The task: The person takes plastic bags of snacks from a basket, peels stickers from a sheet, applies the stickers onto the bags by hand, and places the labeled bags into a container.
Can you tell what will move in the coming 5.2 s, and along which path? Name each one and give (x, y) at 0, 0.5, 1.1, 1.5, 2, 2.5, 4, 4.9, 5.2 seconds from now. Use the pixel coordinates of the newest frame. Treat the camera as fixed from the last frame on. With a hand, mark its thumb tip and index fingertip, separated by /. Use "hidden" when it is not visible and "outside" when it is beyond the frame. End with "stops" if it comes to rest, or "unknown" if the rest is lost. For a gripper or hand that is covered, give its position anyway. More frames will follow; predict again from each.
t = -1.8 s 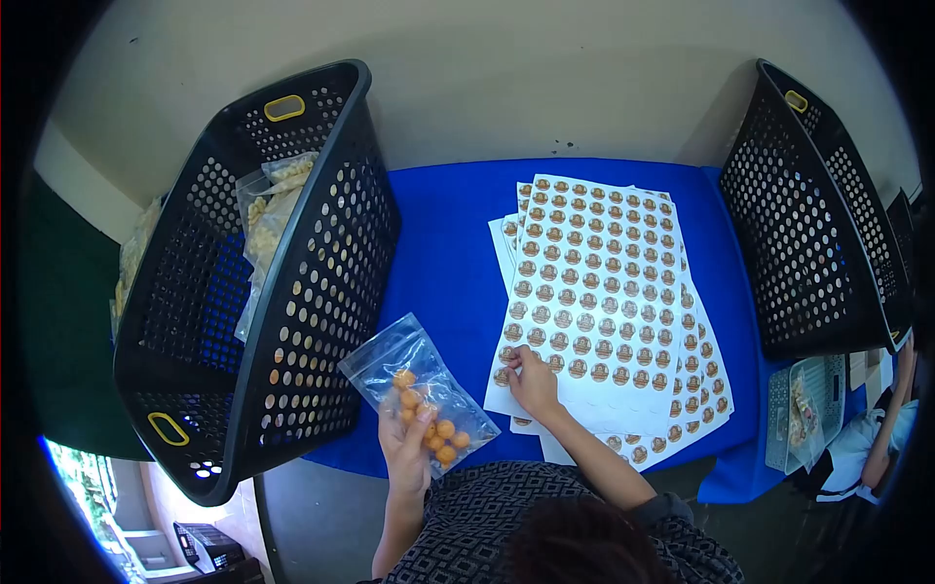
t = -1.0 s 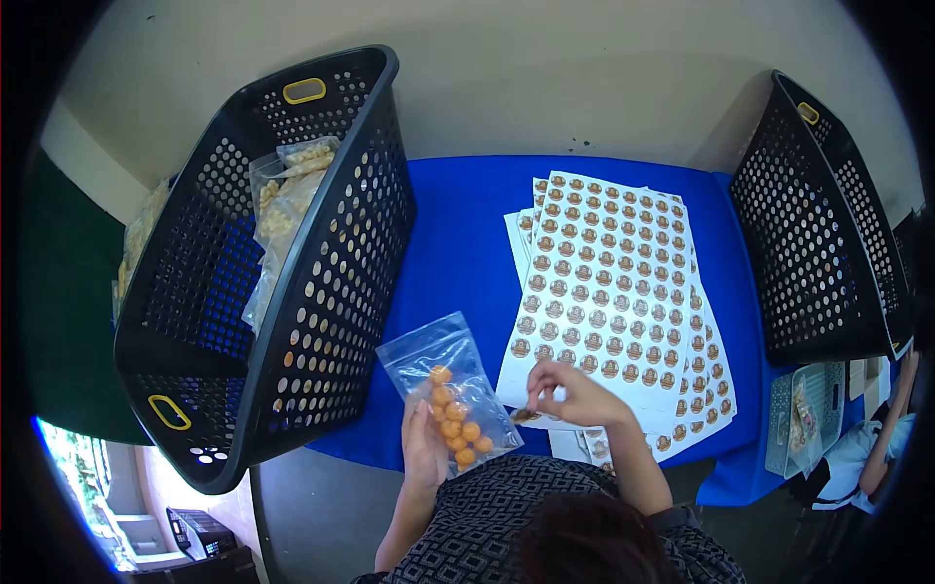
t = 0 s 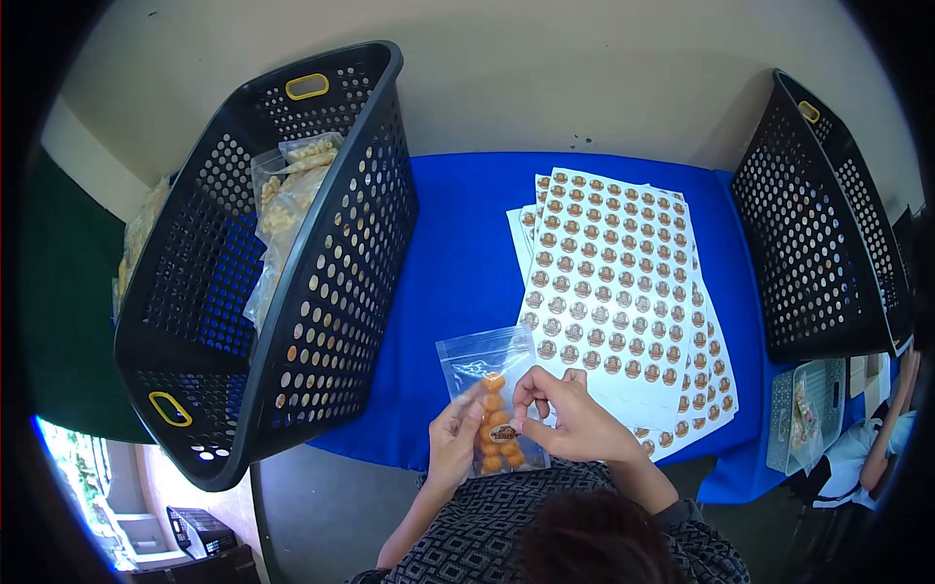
clear zip bag of orange snack balls: (494, 401) (505, 410) (504, 411) (503, 409) (509, 396) (513, 396) (510, 399) (505, 397) (494, 400)
left hand: (476, 404)/(484, 384) (482, 414)/(494, 390) (508, 435)/(497, 392) (509, 433)/(495, 394) (512, 428)/(496, 397) (514, 427)/(502, 401) (493, 420)/(504, 416) (500, 419)/(502, 406) (497, 415)/(497, 410)
right hand: (520, 423)/(523, 405) (518, 418)/(524, 402) (519, 421)/(524, 404) (516, 414)/(524, 390) (507, 416)/(495, 408) (517, 408)/(502, 407) (515, 423)/(519, 433) (512, 419)/(511, 405) (512, 426)/(507, 411)

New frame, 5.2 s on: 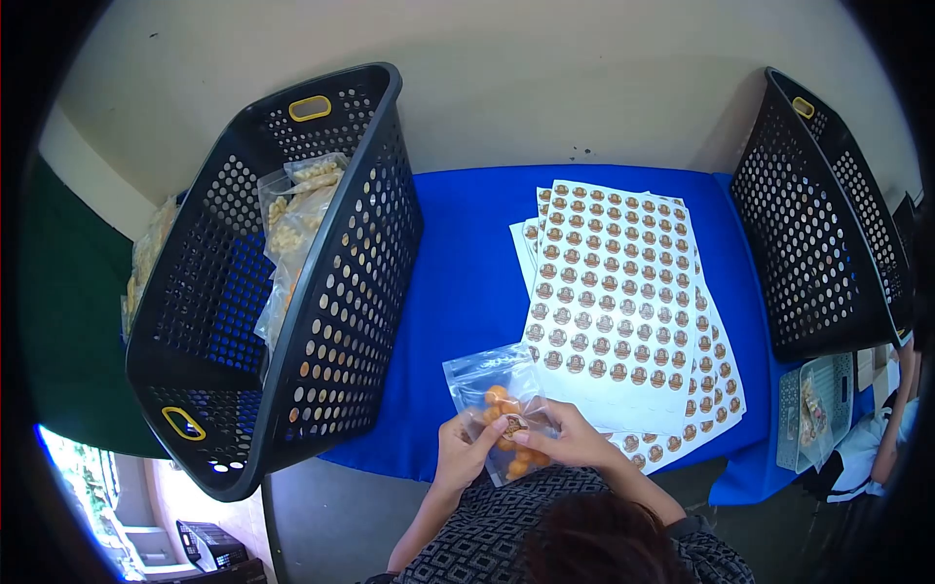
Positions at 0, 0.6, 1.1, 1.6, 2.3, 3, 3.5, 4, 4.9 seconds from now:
clear zip bag of orange snack balls: (501, 410) (510, 409) (517, 419) (514, 420) (517, 443) (518, 445) (522, 444) (507, 397) (509, 434)
round brown logo sticker: (511, 425) (515, 430) (517, 431) (514, 433) (519, 454) (522, 455) (525, 457) hidden hidden
left hand: (505, 424)/(504, 420) (505, 420)/(499, 408) (521, 434)/(508, 408) (519, 440)/(503, 401) (498, 399)/(493, 411) (490, 413)/(491, 423) (484, 412)/(476, 419) (535, 448)/(490, 379) (500, 420)/(503, 420)
right hand: (519, 434)/(514, 421) (521, 422)/(518, 414) (520, 425)/(528, 423) (516, 426)/(532, 428) (514, 407)/(507, 398) (512, 408)/(505, 405) (535, 404)/(529, 402) (525, 415)/(512, 388) (510, 416)/(511, 415)

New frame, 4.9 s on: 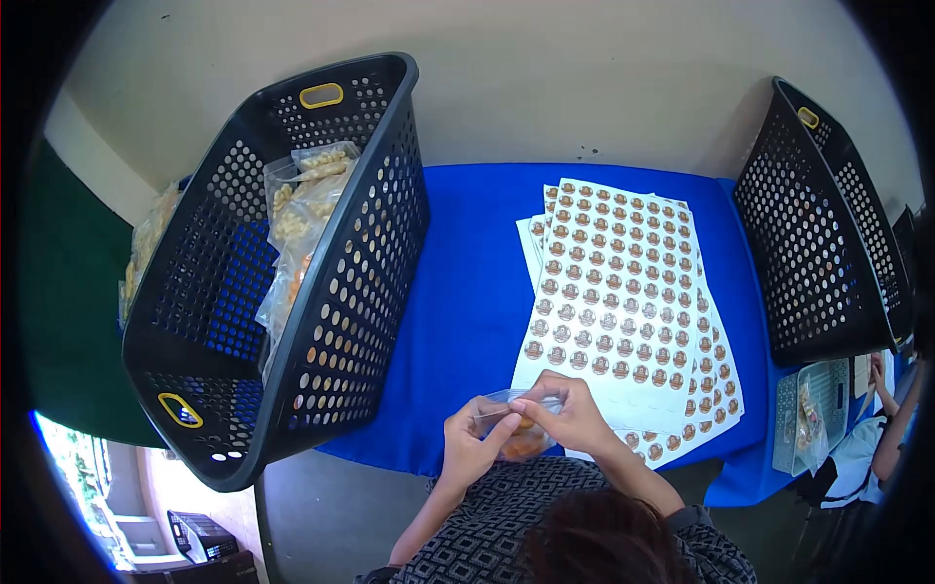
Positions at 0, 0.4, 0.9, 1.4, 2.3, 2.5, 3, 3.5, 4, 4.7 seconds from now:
clear zip bag of orange snack balls: (517, 426) (513, 428) (510, 420) (505, 374) (481, 374) (495, 372) (509, 375) (788, 381) (825, 418) (814, 411)
round brown logo sticker: hidden hidden hidden hidden (493, 395) (502, 390) (516, 396) hidden hidden hidden
left hand: (508, 412)/(511, 412) (501, 395)/(501, 399) (487, 392)/(496, 389) (527, 430)/(490, 359) (477, 376)/(482, 371) (497, 388)/(494, 381) (503, 392)/(506, 389) (505, 381)/(511, 367) (488, 383)/(492, 366) outside
right hand: (519, 408)/(519, 407) (531, 402)/(526, 396) (531, 392)/(535, 398) (529, 369)/(524, 374) (495, 395)/(507, 393) (508, 388)/(513, 391) (517, 404)/(527, 396) (752, 378)/(768, 366) (815, 419)/(824, 438) (284, 473)/(262, 438)

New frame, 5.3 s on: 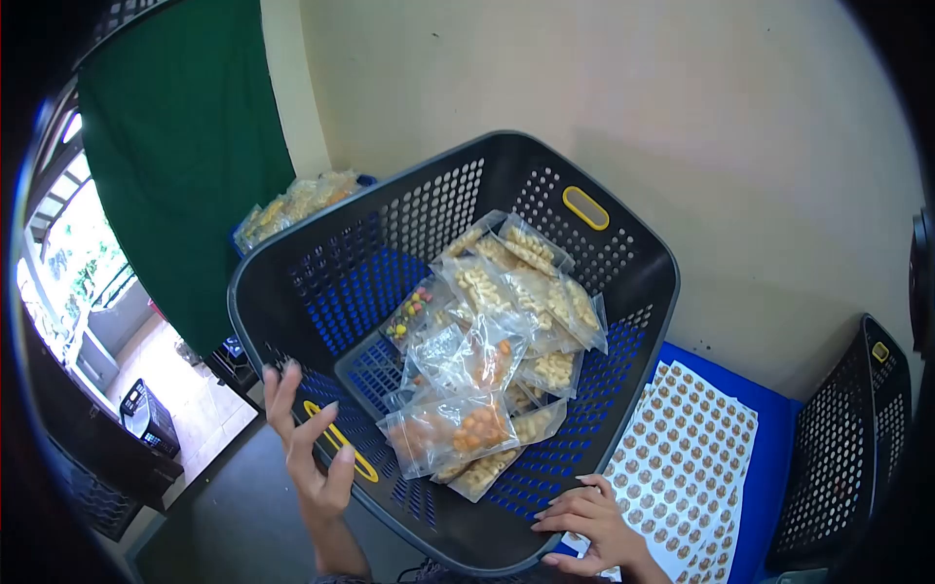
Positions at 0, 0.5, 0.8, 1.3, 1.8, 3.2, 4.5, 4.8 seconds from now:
clear zip bag of orange snack balls: (434, 432) (434, 432) (423, 431) (697, 349) (680, 451) (622, 492) (633, 497) (623, 505)
black perforated basket with yellow handles: (456, 355) (428, 349) (435, 349) (453, 348) (530, 348) stops
round brown logo sticker: (687, 549) (687, 549) (687, 549) (687, 549) (687, 549) (684, 553) (598, 523) (592, 524)
left hand: (346, 447)/(334, 406) (355, 487)/(323, 458) (350, 487)/(331, 455) (317, 422)/(282, 366) (274, 529)/(272, 502) (572, 517)/(572, 489) (592, 527)/(592, 511) (590, 520)/(588, 516)
right hand: (541, 564)/(536, 528) (517, 450)/(494, 412) (503, 455)/(465, 396) (641, 441)/(740, 368) (606, 518)/(688, 477) (685, 554)/(684, 557) (602, 524)/(617, 498) (601, 518)/(604, 515)

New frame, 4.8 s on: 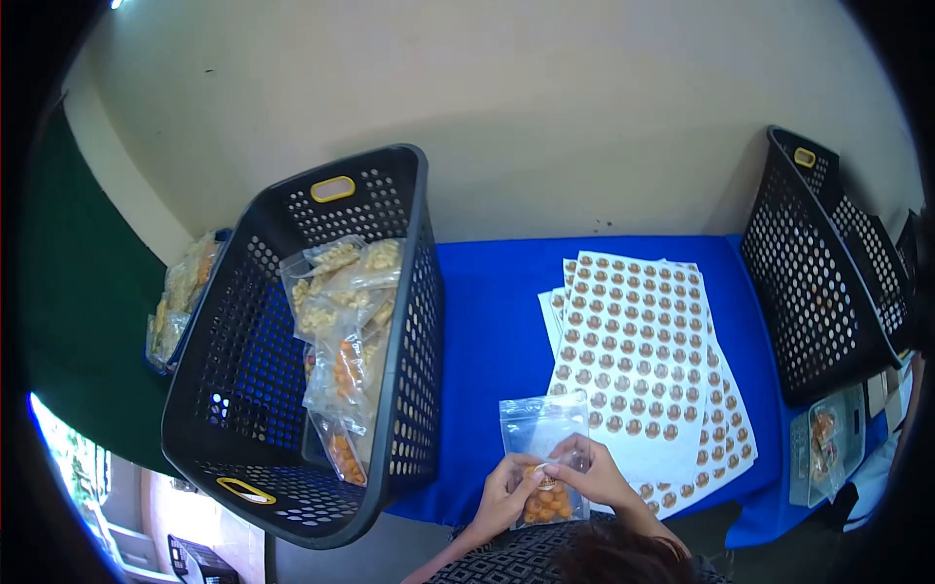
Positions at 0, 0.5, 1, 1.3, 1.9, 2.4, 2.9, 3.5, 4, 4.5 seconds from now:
clear zip bag of orange snack balls: (545, 460) (545, 455) (535, 478) (550, 484) (537, 456) (554, 448) (563, 444) (545, 491) (524, 464) (634, 414)
round brown logo sticker: (545, 474) (546, 468) (531, 499) (561, 501) (543, 473) (556, 459) (566, 457) hidden hidden hidden
left hand: (540, 472)/(539, 466) (534, 463)/(533, 456) (492, 439)/(503, 445) (528, 453)/(524, 467) (534, 455)/(530, 456) (541, 461)/(539, 462) (546, 465)/(514, 425) (541, 460)/(545, 458) (491, 445)/(504, 440) (545, 464)/(544, 454)
right hand: (550, 466)/(554, 459) (546, 473)/(550, 456) (532, 498)/(531, 477) (546, 455)/(542, 457) (550, 466)/(551, 453) (558, 464)/(561, 451) (562, 456)/(569, 423) (555, 464)/(554, 454) (545, 482)/(546, 458) (641, 432)/(640, 417)

